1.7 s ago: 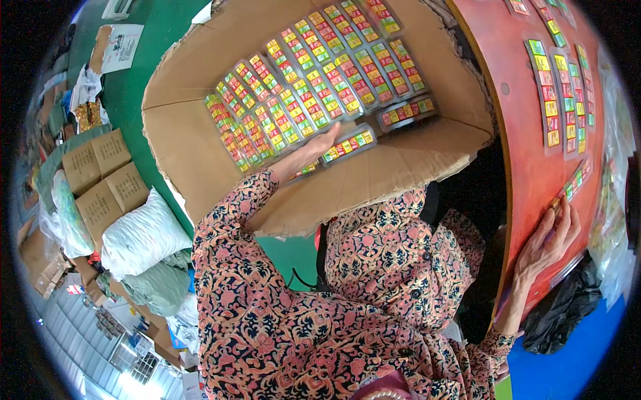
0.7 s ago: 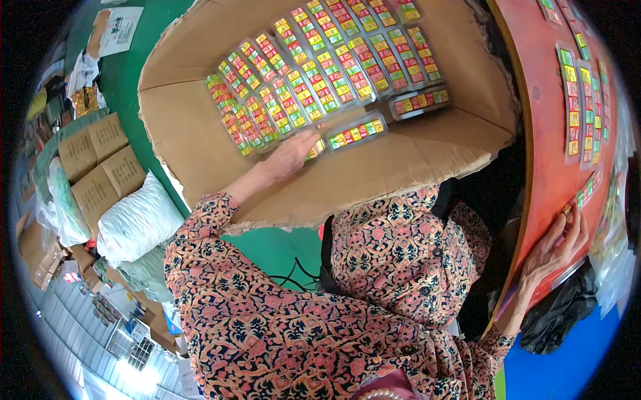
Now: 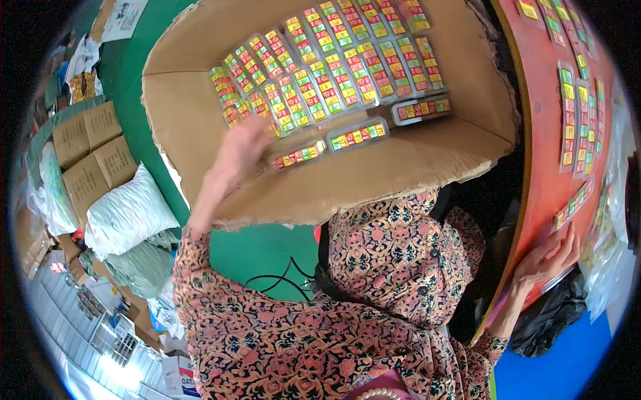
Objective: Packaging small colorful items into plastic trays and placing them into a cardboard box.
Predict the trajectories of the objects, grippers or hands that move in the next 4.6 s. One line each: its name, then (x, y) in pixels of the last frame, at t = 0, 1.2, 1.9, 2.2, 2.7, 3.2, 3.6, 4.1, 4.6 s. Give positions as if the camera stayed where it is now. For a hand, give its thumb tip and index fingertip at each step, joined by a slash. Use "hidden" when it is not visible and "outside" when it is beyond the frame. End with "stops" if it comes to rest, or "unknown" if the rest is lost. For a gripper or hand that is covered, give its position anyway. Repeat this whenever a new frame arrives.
left hand: (267, 135)/(264, 133) (170, 111)/(154, 109) stops
right hand: (562, 229)/(574, 221) (303, 144)/(327, 138) (309, 141)/(328, 140) (308, 140)/(331, 137) (307, 139)/(332, 135) (309, 143)/(328, 140) (317, 151)/(316, 143) (330, 149)/(332, 141) (312, 142)/(327, 141)

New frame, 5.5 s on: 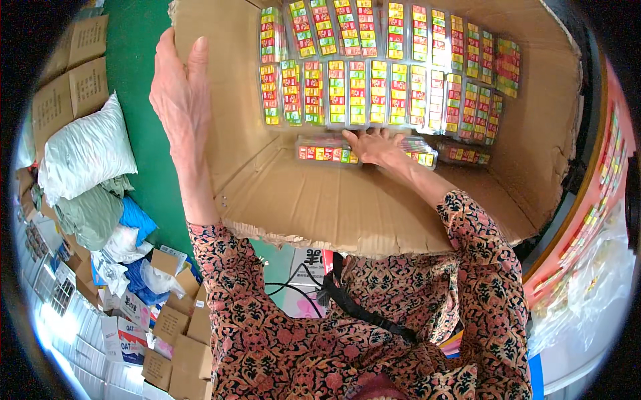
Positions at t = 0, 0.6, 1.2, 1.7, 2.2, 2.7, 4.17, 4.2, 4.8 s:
right hand: (344, 134)/(361, 127) (344, 136)/(356, 134) (348, 139)/(360, 132) (346, 136)/(360, 128) (344, 131)/(365, 129) (342, 133)/(363, 133) (363, 147)/(372, 132) (369, 146)/(377, 131) (544, 268)/(533, 217)

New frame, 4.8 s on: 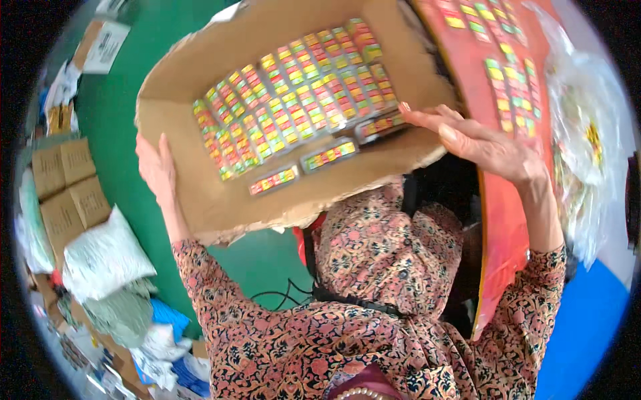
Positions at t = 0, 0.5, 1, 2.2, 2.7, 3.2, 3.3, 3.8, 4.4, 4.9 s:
clear tray of colorful items: hidden (531, 164) (531, 164) (527, 158) (533, 168) (530, 164) (517, 168) (534, 134) (522, 74) (531, 92)
left hand: (161, 135)/(140, 132) (161, 113)/(140, 100) (495, 177)/(506, 152) (496, 166)/(510, 148) (502, 171)/(514, 156) (497, 169)/(512, 152) (493, 169)/(511, 152) (494, 116)/(503, 91) (474, 109)/(479, 87) (476, 113)/(481, 93)
right hand: (438, 137)/(416, 117) (527, 245)/(531, 218) (508, 208)/(516, 207) (517, 184)/(521, 176) (572, 131)/(581, 122) (524, 159)/(538, 135) (507, 175)/(520, 148) (531, 148)/(533, 142) (515, 86)/(521, 87) (528, 110)/(531, 108)

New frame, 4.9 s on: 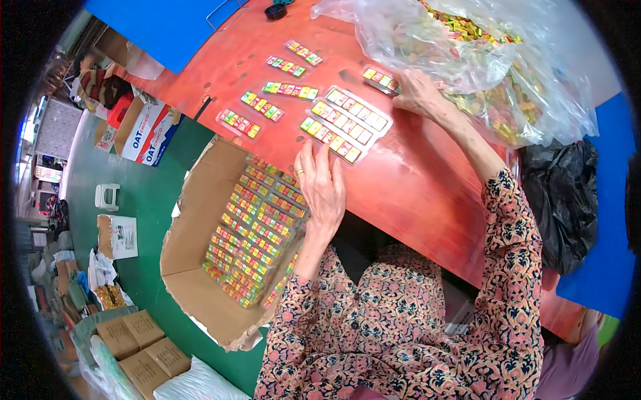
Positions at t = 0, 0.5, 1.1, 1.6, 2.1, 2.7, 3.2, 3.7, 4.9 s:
clear tray of colorful items: (382, 79) (394, 73) (395, 79) (379, 80) (351, 100) (376, 89) (377, 89) (380, 85) (346, 120)
clear tray of colorful items: (380, 87) (395, 91) (392, 92) (375, 86) (350, 107) (375, 95) (376, 95) (380, 91) hidden
clear tray of colorful items: (343, 123) (343, 123) (343, 123) (343, 123) (337, 117) (372, 100) (373, 100) (376, 96) hidden
clear tray of colorful items: (358, 110) (358, 110) (358, 110) (358, 110) (358, 110) (358, 110) (358, 110) (358, 110) (345, 128)
clear tray of colorful items: (332, 140) (332, 140) (332, 140) (332, 140) (332, 140) (332, 140) (332, 140) (332, 140) (339, 128)
left hand: (336, 162)/(324, 145) (335, 161)/(323, 144) (335, 163)/(322, 144) (337, 162)/(325, 144) (338, 161)/(325, 144) (338, 163)/(326, 143) (339, 163)/(327, 144) (339, 163)/(328, 144) (361, 174)/(353, 151)
right hand: (399, 94)/(403, 87) (407, 83)/(414, 80) (405, 90)/(416, 85) (390, 99)/(394, 83) (366, 119)/(375, 102) (390, 109)/(393, 91) (400, 113)/(398, 92) (403, 105)/(398, 82) (366, 140)/(370, 116)

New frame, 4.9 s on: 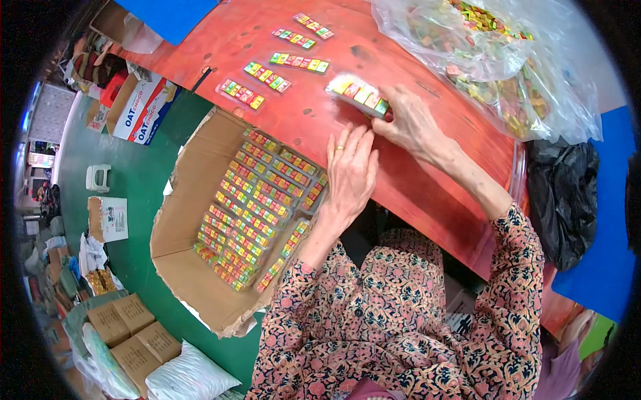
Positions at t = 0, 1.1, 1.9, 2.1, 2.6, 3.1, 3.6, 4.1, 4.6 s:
clear tray of colorful items: (360, 96) (391, 116) (384, 114) (388, 109) (386, 113) (350, 131) (231, 211) (186, 233) (213, 197)
clear tray of colorful items: (357, 104) (392, 131) (385, 130) hidden hidden hidden hidden hidden hidden
clear tray of colorful items: (358, 101) (395, 129) (387, 127) hidden hidden hidden hidden hidden hidden
left hand: (372, 152)/(365, 128) (377, 154)/(371, 106) (364, 144)/(355, 113) (371, 138)/(363, 107) (363, 135)/(359, 111) (319, 152)/(312, 137) (223, 232)/(214, 216) (193, 249)/(182, 242) (222, 214)/(211, 209)
right hand: (379, 118)/(384, 94) (432, 89)/(400, 88) (424, 82)/(393, 88) (420, 81)/(392, 87) (422, 76)/(392, 85) (427, 76)/(400, 80) (434, 77)/(416, 80) (439, 78)/(421, 79) (431, 81)/(414, 85)

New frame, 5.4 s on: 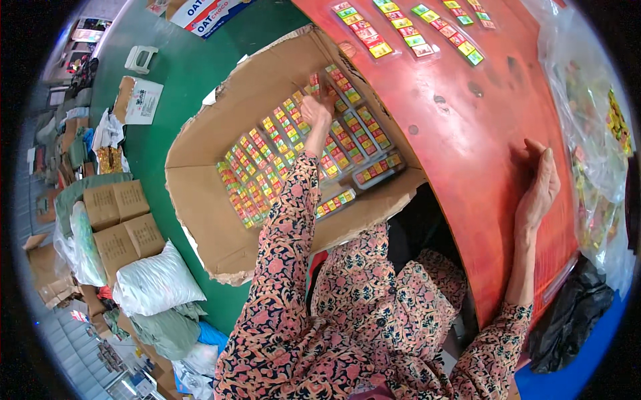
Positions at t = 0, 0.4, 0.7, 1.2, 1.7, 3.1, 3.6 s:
clear tray of colorful items: (317, 87) (302, 88) (319, 91) (327, 91) (327, 91) hidden hidden
clear tray of colorful items: (458, 10) (458, 10) (458, 10) (458, 10) (458, 10) outside outside
left hand: (330, 97)/(319, 103) (320, 92)/(317, 97) (322, 88)/(327, 96) (317, 90)/(321, 91) (299, 87)/(301, 84) (370, 11)/(346, 4) (368, 11)/(351, 5)
right hand: (549, 153)/(528, 140) (544, 151)/(523, 139) (544, 151)/(524, 139) (544, 150)/(524, 139) (533, 145)/(519, 140) (433, 14)/(456, 9) (454, 4)/(475, 5)

